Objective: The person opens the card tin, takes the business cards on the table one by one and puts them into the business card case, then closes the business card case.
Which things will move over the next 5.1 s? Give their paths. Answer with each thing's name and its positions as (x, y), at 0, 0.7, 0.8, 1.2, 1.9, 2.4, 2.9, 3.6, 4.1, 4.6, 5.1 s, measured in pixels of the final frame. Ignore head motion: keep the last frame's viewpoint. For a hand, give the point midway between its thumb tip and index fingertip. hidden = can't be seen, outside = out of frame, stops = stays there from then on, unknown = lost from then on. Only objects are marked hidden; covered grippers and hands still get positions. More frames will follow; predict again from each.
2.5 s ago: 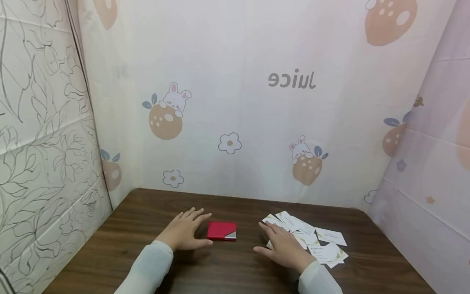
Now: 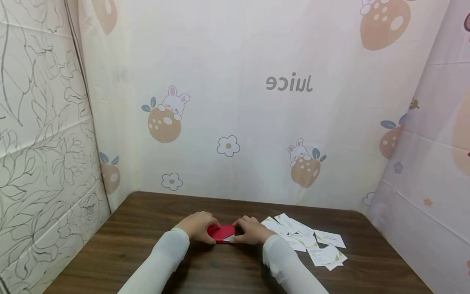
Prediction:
left hand: (224, 238) (223, 235) (222, 233) (221, 228) (221, 216) (222, 212) (222, 212) (220, 218) (219, 221) (219, 229) (219, 231)

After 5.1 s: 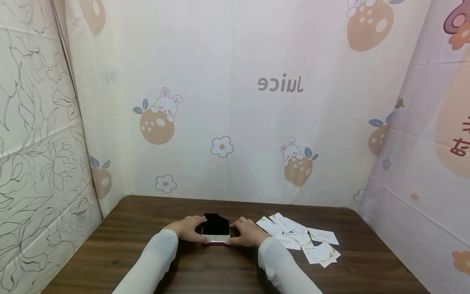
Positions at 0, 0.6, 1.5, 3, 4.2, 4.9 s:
right hand: (235, 237) (235, 236) (263, 220) (294, 229) (296, 225) (296, 216)

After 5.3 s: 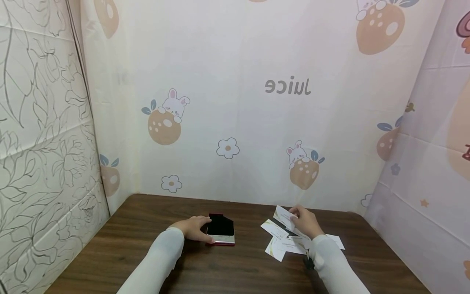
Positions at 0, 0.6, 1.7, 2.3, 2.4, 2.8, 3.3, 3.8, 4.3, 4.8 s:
white business card: (286, 218) (265, 215) (221, 222) (221, 225) (221, 226) (220, 231) stops
right hand: (299, 217) (279, 212) (235, 218) (235, 221) (235, 222) (233, 228) (232, 234) (233, 234) (237, 229) (260, 225)

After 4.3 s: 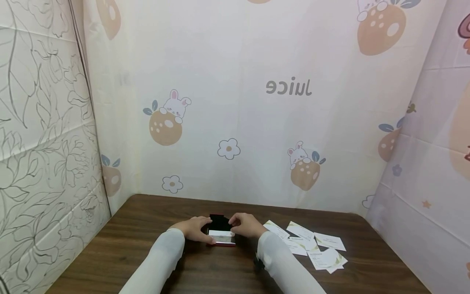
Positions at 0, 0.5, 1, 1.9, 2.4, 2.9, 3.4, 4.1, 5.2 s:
white business card: (276, 229) (274, 229) (273, 229) (273, 230) (274, 229) (275, 228) (275, 227) (262, 222) (222, 225)
right hand: (238, 230) (261, 226) (283, 228) (285, 236) (287, 234) (289, 229) (289, 224) (274, 218) (234, 220)

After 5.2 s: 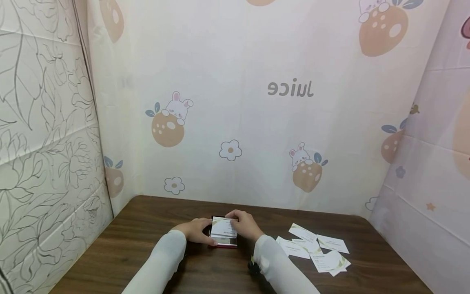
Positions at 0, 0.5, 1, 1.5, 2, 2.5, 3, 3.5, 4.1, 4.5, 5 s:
right hand: (236, 221) (234, 224) (233, 232) (232, 236) (233, 236) (239, 236) (265, 239) (296, 247) (301, 250) stops

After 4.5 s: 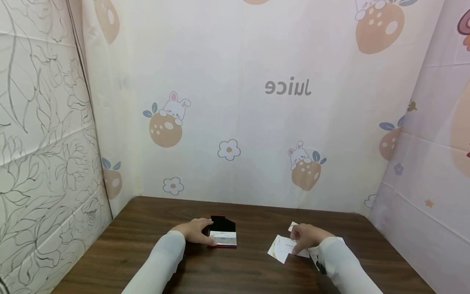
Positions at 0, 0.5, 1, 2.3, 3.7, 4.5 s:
white business card: (294, 247) (293, 246) (294, 244) (243, 226) (222, 233) (222, 237)
right hand: (302, 248) (300, 245) (300, 238) (251, 219) (232, 232) (232, 236)

